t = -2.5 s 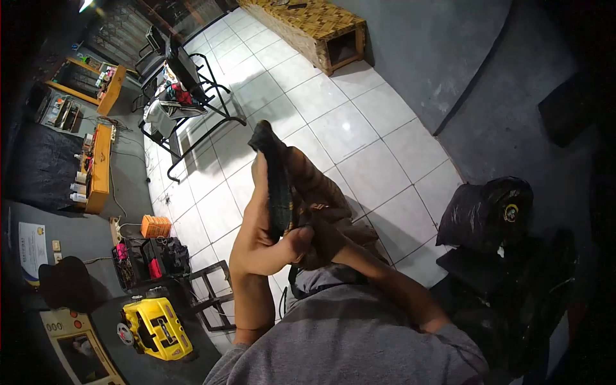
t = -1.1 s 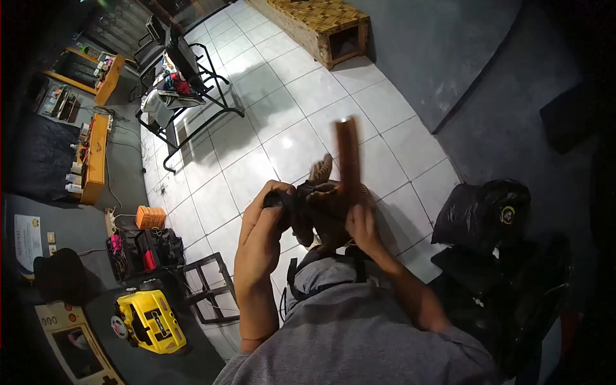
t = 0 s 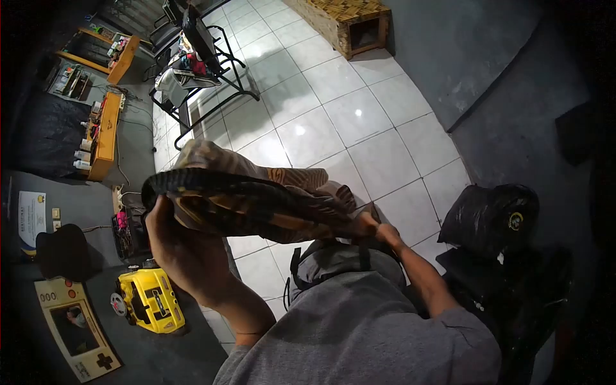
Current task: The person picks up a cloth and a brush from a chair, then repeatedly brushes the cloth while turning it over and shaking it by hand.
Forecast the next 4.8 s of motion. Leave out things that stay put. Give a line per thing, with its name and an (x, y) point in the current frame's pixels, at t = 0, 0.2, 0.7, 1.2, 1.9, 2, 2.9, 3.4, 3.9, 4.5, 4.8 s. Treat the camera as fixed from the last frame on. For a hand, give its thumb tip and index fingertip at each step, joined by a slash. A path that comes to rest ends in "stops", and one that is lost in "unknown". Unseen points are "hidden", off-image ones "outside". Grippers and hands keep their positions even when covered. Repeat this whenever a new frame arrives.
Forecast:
black and gold patterned cloth: (265, 200) (289, 198) (267, 177) (294, 189) (315, 192) (319, 205) (281, 245) (307, 205) (299, 216) (285, 225) (295, 222)
wooden hand brush: (362, 214) (370, 201) (325, 207) (340, 179) (393, 152) (319, 172) (348, 226) (329, 179) (302, 169) (280, 189) (292, 188)
left hand: (151, 208)/(163, 183) (211, 177)/(219, 166) (152, 185)/(171, 153) (222, 142)/(233, 139) (242, 160)/(250, 142) (266, 159)/(269, 139) (228, 216)/(225, 210) (317, 222)/(316, 214) (302, 231)/(305, 213) (290, 238)/(293, 224) (287, 231)/(286, 224)
right hand: (371, 223)/(373, 224) (375, 213)/(376, 216) (361, 227)/(366, 223) (349, 218)/(351, 211) (368, 200)/(366, 199) (339, 214)/(339, 205) (364, 227)/(373, 228) (346, 198)/(346, 214) (309, 223)/(314, 218) (300, 237)/(313, 227) (311, 236)/(320, 227)

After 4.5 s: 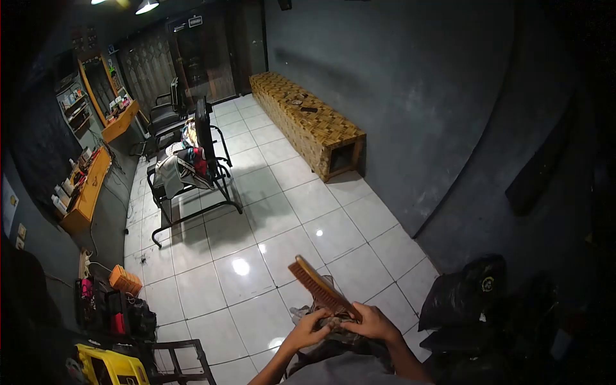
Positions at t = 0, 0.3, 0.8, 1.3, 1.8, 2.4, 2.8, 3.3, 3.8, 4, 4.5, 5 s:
black and gold patterned cloth: (327, 318) (329, 317) (356, 298) (362, 311) (398, 248) (353, 303) (369, 293) (356, 309) (356, 303) (356, 316) (365, 334) (372, 342)
wooden hand brush: (323, 289) (325, 289) (387, 265) (399, 296) (468, 188) (391, 295) (461, 278) (395, 305) (394, 294) (388, 312) (409, 313) (405, 325)
left hand: (333, 328)/(332, 317) (321, 326)/(321, 319) (303, 313)/(296, 305) (342, 349)/(336, 342) (329, 259)/(325, 237) (316, 338)/(313, 330) (316, 312)/(286, 298) (305, 340)/(302, 334) (316, 333)/(312, 320) (314, 350)/(312, 337) (315, 367)/(320, 378) (333, 361)/(329, 359)
right hand: (345, 324)/(354, 315) (347, 325)/(352, 317) (408, 292)/(412, 283) (412, 317)/(408, 311) (442, 222)/(444, 213) (413, 310)/(409, 306) (433, 273)/(433, 271) (411, 302)/(409, 299) (413, 305)/(412, 301) (416, 325)/(413, 324) (428, 339)/(417, 335) (414, 336)/(416, 342)

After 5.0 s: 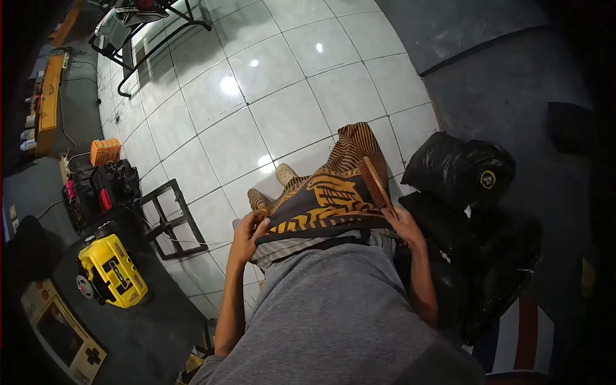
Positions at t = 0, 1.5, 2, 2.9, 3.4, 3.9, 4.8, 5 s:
black and gold patterned cloth: (325, 200) (322, 157) (297, 161) (294, 193) (299, 200) (349, 141) (436, 79) (446, 58)
wooden hand brush: (376, 188) (430, 104) (375, 130) (367, 198) (365, 192) (373, 77) (406, 73) (415, 58)
left hand: (267, 221)/(267, 214) (217, 173)/(216, 163) (217, 190)/(219, 174) (245, 230)/(243, 222) (230, 219)/(229, 203) (328, 141)/(341, 150) (415, 78)/(413, 83) (435, 41)/(431, 43)
right hand: (383, 210)/(385, 216) (420, 149)/(424, 148) (396, 174)/(401, 164) (361, 236)/(370, 231) (366, 232)/(377, 228) (368, 128)/(370, 131) (425, 122)/(426, 121) (436, 112)/(428, 114)

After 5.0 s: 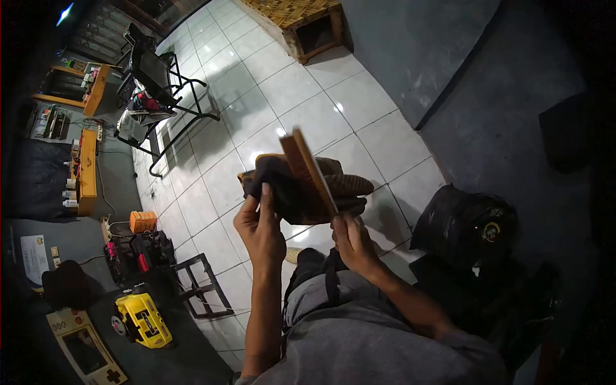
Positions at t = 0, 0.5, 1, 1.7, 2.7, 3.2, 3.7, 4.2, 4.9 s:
black and gold patterned cloth: (294, 191) (232, 191) (229, 215) (236, 233) (231, 228) (230, 245) (206, 258) (239, 238) (218, 247)
wooden hand brush: (308, 175) (348, 226) (273, 194) (333, 172) (287, 207) (342, 195) (326, 211) (305, 170) (320, 191)
left hand: (267, 187)/(276, 182) (141, 208)/(145, 183) (205, 201)/(209, 185) (186, 226)/(194, 205) (187, 239)/(197, 221) (161, 259)/(170, 252) (138, 272)/(139, 248) (204, 224)/(209, 219) (178, 252)/(189, 246)
right hand: (332, 227)/(332, 227) (358, 245)/(362, 241) (316, 239)/(314, 232) (331, 229)/(325, 231) (310, 243)/(310, 234) (343, 226)/(338, 227) (345, 235)/(351, 234) (316, 224)/(313, 230) (336, 218)/(336, 228)

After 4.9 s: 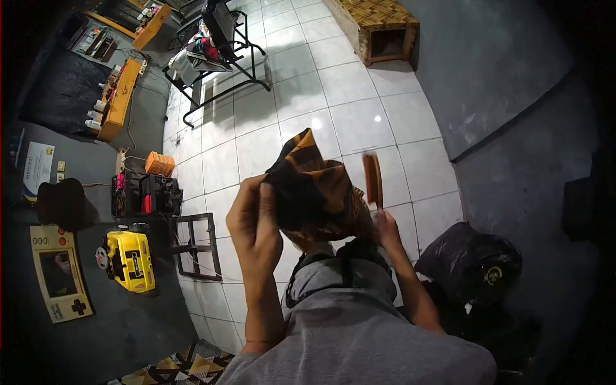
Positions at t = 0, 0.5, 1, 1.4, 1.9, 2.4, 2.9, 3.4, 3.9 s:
black and gold patterned cloth: (316, 193) (278, 190) (305, 206) (309, 209) (286, 208) (278, 201) (265, 222) (270, 215) (303, 210)
wooden hand brush: (373, 183) (357, 215) (367, 177) (351, 156) (378, 231) (302, 202) (365, 173) (308, 142) (351, 108)
left hand: (266, 184)/(275, 183) (201, 202)/(206, 188) (295, 215)/(240, 154) (284, 230)/(281, 221) (208, 207)/(203, 203) (229, 224)/(226, 207) (156, 249)/(197, 217) (228, 231)/(203, 219) (238, 207)/(232, 198)
right hand: (382, 212)/(376, 222) (372, 234)/(375, 235) (374, 204)/(374, 217) (372, 206)/(363, 223) (380, 239)/(386, 242) (338, 222)/(337, 231) (372, 207)/(367, 217) (332, 195)/(329, 179) (361, 170)/(363, 164)

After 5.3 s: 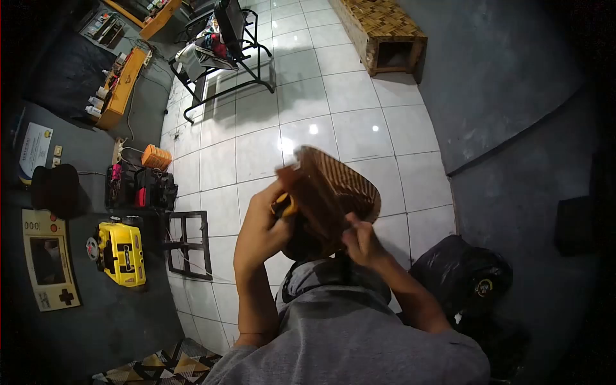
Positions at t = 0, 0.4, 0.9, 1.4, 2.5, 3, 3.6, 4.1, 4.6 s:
black and gold patterned cloth: (337, 200) (273, 234) (288, 224) (260, 239) (286, 239) (282, 234) (287, 216) (268, 230) (250, 228)
wooden hand brush: (313, 193) (356, 239) (330, 173) (368, 214) (368, 176) (344, 218) (306, 193) (370, 209) (307, 223)
left hand: (287, 201)/(296, 187) (222, 201)/(236, 203) (251, 192)/(257, 193) (193, 213)/(190, 202) (247, 212)/(228, 180) (241, 199)/(222, 172) (258, 191)/(239, 166) (199, 207)/(188, 186) (193, 207)/(180, 182)
right hand: (346, 226)/(345, 222) (372, 240)/(380, 242) (343, 222)/(340, 223) (370, 229)/(374, 233) (370, 218)/(365, 224) (369, 240)/(374, 241) (332, 244)/(329, 233) (379, 228)/(380, 232) (338, 245)/(340, 242)

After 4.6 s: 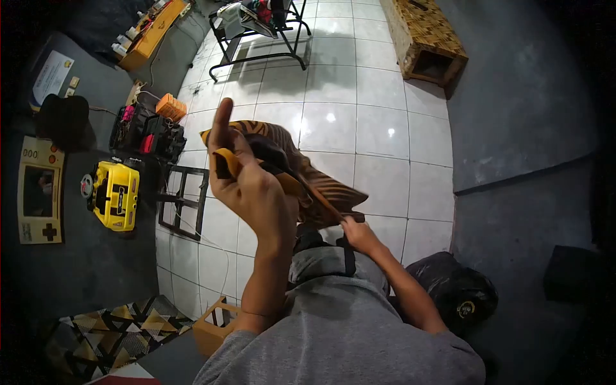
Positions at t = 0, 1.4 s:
black and gold patterned cloth: (294, 173) (364, 205)
wooden hand brush: (321, 199) (416, 136)
left hand: (235, 134)/(227, 105) (349, 192)/(354, 180)
right hand: (347, 228)/(348, 226) (392, 211)/(393, 201)

